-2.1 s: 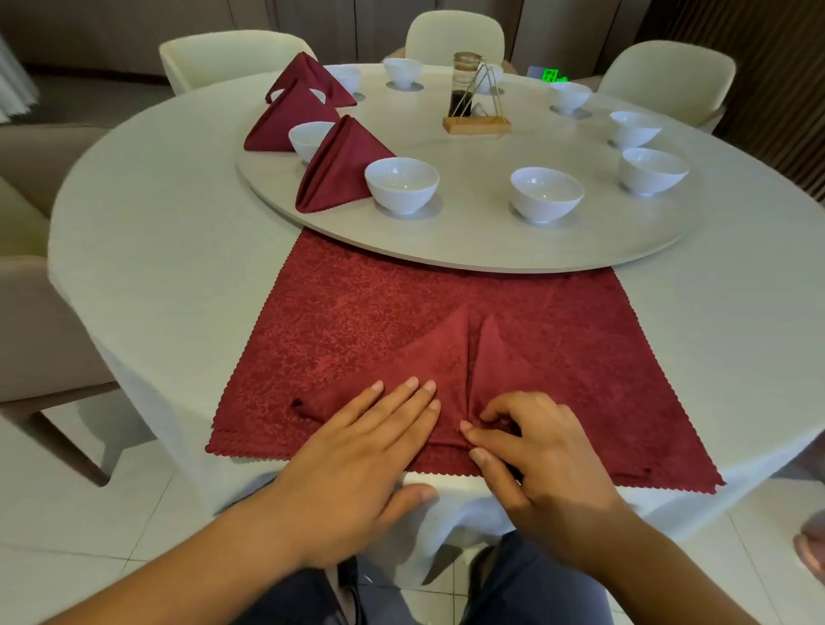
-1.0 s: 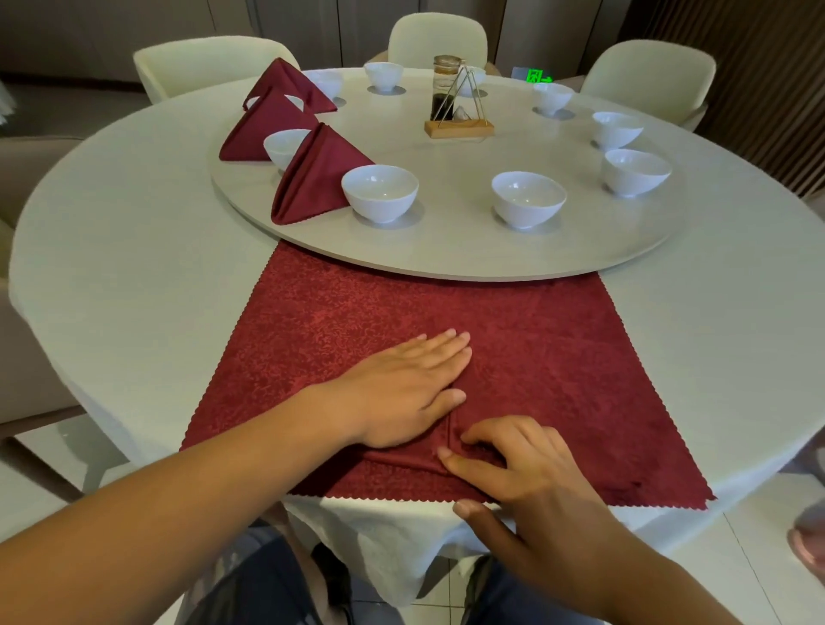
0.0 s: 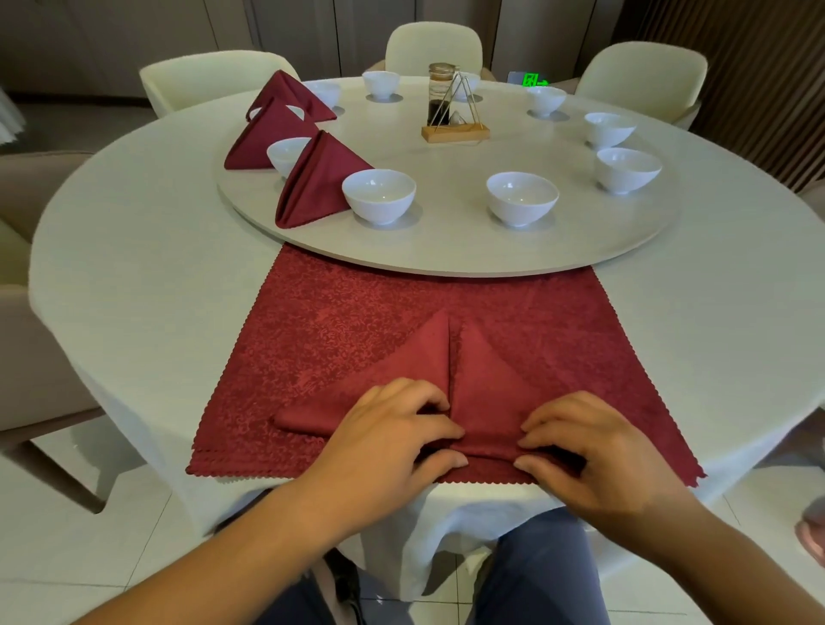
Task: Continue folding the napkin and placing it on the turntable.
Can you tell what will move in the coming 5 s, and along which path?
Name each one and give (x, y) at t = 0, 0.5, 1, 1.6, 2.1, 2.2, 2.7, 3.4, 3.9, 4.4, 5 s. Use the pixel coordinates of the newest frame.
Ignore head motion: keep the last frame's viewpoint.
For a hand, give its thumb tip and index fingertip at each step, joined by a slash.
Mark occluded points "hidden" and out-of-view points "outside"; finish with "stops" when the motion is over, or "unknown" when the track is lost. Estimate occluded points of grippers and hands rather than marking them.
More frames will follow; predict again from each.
red cloth napkin: (454, 393) (460, 385) (471, 389) (434, 386) (422, 398) (421, 397) (422, 400) (429, 408) (454, 412) (424, 411) (407, 403)
left hand: (467, 456)/(465, 434) (486, 456)/(478, 420) (465, 417)/(462, 411) (409, 374)/(427, 380) (389, 357)/(348, 298) (385, 358)/(339, 296) (385, 361)/(392, 313) (412, 398)/(413, 336) (440, 419)/(451, 363) (401, 390)/(401, 334) (349, 361)/(366, 338)
right hand: (516, 461)/(516, 451) (544, 425)/(539, 429) (551, 405)/(542, 383) (473, 375)/(472, 383) (458, 380)/(461, 400) (457, 381)/(458, 397) (453, 380)/(442, 375) (449, 459)/(450, 395) (478, 452)/(488, 390) (453, 459)/(451, 399) (439, 458)/(428, 406)

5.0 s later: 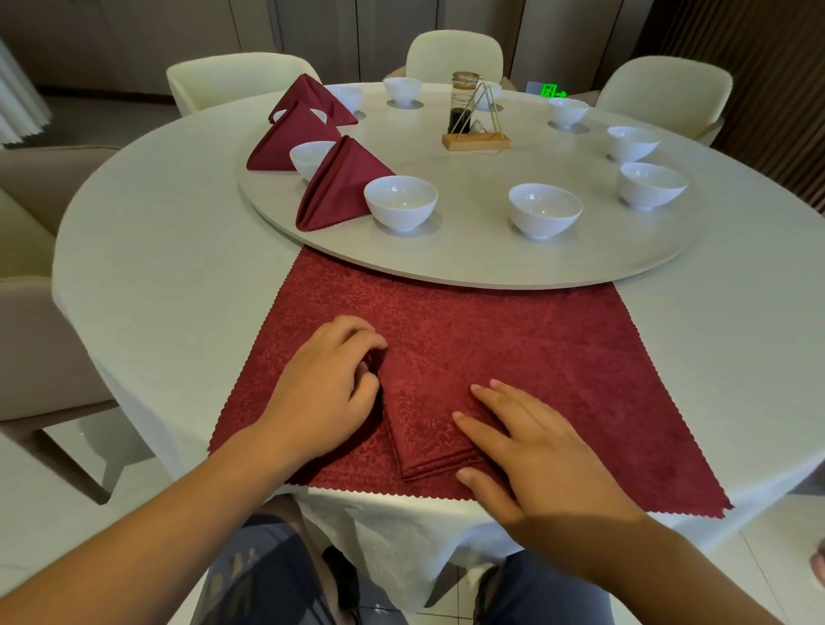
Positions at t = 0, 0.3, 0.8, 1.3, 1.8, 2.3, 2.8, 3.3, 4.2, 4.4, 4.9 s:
red cloth napkin: (425, 415) (423, 412) (420, 411) (466, 382) (471, 404) (473, 268) (473, 223) (473, 225) (331, 177) stops
left hand: (368, 369)/(386, 346) (367, 375)/(383, 366) (364, 377)/(381, 367) (417, 353)/(433, 303) (479, 352)/(474, 322) (483, 211)/(478, 199) (487, 173)/(481, 167) (476, 183)/(474, 156) (467, 296)/(458, 251) (454, 296)/(449, 254) (433, 308)/(455, 249)
right hand: (458, 474)/(447, 420) (454, 468)/(443, 445) (455, 455)/(457, 452) (495, 367)/(494, 364) (482, 336)/(469, 319) (486, 202)/(488, 201) (491, 165)/(494, 171) (486, 161)/(490, 162) (500, 287)/(502, 263) (518, 297)/(529, 273) (474, 299)/(480, 261)

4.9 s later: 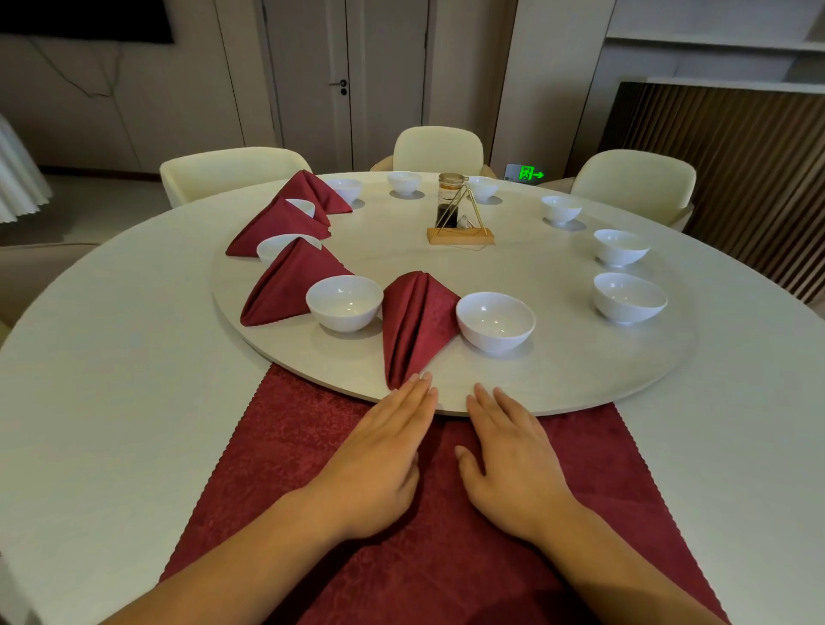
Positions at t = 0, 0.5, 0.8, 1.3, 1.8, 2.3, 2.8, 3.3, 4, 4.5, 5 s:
red cloth napkin: (445, 522) (445, 522) (445, 522) (445, 522) (445, 522) (445, 522) (452, 518) (457, 540) (449, 578) (448, 548) (448, 536)
left hand: (414, 450)/(437, 382) (403, 439)/(387, 377) (435, 455)/(432, 386) (431, 449)/(413, 381) (422, 453)/(405, 386) (413, 568)/(398, 474) (412, 553)/(401, 490) (434, 624)/(426, 620) outside outside/(439, 612) (415, 534)/(410, 521)
right hand: (460, 443)/(466, 387) (521, 428)/(529, 384) (508, 438)/(517, 389) (475, 452)/(473, 389) (469, 461)/(467, 407) (527, 620)/(536, 608) (531, 576)/(543, 596) outside/(498, 588) outside (457, 602)/(490, 622) (488, 476)/(513, 513)

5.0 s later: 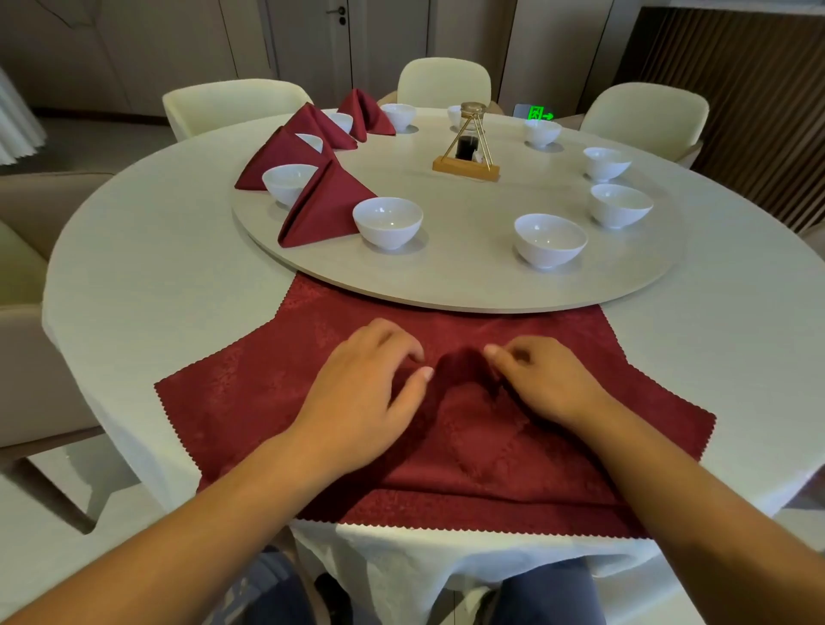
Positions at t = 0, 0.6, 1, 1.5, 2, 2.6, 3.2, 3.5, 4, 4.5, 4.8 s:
red cloth napkin: (451, 412) (439, 401) (443, 395) (448, 409) (444, 401) (435, 370) (445, 359) (444, 355) (450, 354) (460, 389) (459, 389)
left hand: (428, 368)/(424, 363) (432, 411)/(430, 358) (443, 391)/(435, 337) (445, 391)/(443, 360) (444, 360)/(440, 323) (440, 420)/(437, 376) (440, 395)/(432, 343) (434, 394)/(429, 340) (414, 380)/(407, 388) (454, 459)/(454, 403) (443, 440)/(452, 395)
right hand: (486, 346)/(506, 375) (448, 440)/(444, 382) (449, 420)/(449, 369) (452, 387)/(443, 346) (445, 356)/(443, 329) (438, 341)/(441, 318) (450, 395)/(449, 355) (449, 384)/(449, 342) (490, 389)/(490, 387) (499, 471)/(504, 467) (477, 452)/(469, 391)

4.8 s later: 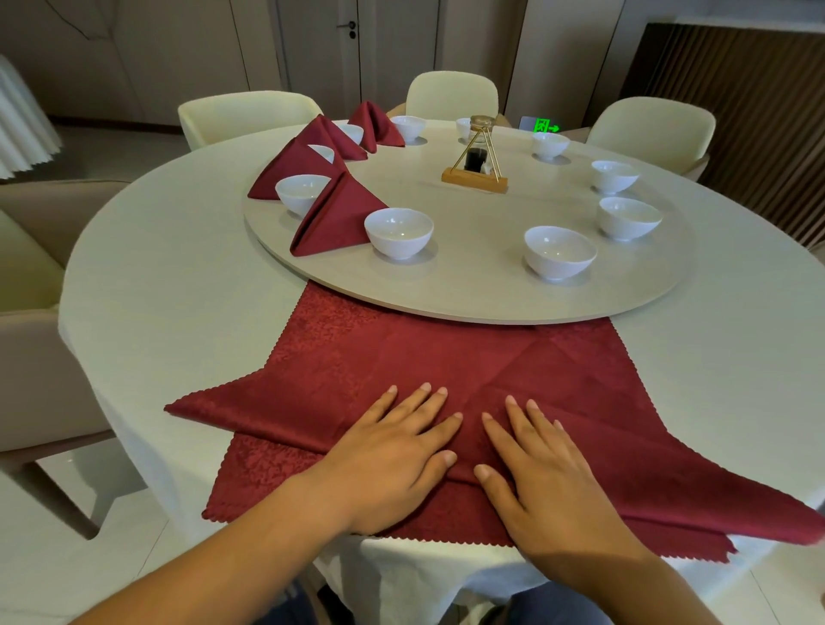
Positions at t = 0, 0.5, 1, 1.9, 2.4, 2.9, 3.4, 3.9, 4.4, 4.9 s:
red cloth napkin: (468, 399) (464, 400) (480, 396) (490, 395) (501, 399) (494, 403) (505, 406) (450, 402) (416, 401) (412, 402)
left hand: (455, 452)/(464, 406) (438, 445)/(452, 391) (465, 449)/(486, 400) (482, 468)/(481, 465) (529, 449)/(527, 394) (530, 450)/(529, 393) (527, 448)/(520, 384) (354, 429)/(351, 366) (326, 422)/(328, 360) (268, 382)/(260, 388)
right hand: (490, 464)/(481, 402) (487, 461)/(480, 402) (488, 457)/(485, 400) (591, 453)/(588, 451) (560, 456)/(545, 405) (706, 472)/(711, 427) (538, 442)/(534, 394) (532, 445)/(526, 397) (432, 452)/(434, 426) (428, 445)/(432, 416)

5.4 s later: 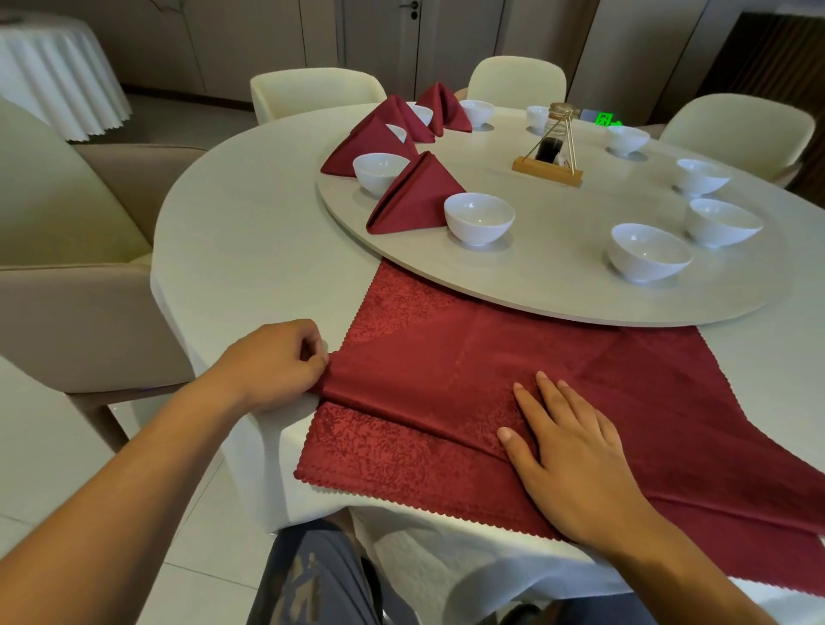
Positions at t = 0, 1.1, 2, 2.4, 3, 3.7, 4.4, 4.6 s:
red cloth napkin: (496, 387) (511, 387) (546, 395) (562, 395) (576, 392) (582, 427) (567, 419) (565, 420)
left hand: (325, 351)/(319, 360) (455, 440)/(446, 376) (468, 428)/(486, 385) (496, 438)/(525, 410) (587, 468)/(573, 470) (573, 516)/(549, 531) (591, 538)/(574, 467) (582, 549)/(574, 476)
right hand: (511, 427)/(515, 376) (492, 446)/(486, 383) (566, 474)/(557, 459) (612, 473)/(608, 475) (682, 505)/(672, 491) (807, 490)/(808, 485) (661, 388)/(663, 390) (657, 393)/(661, 402)

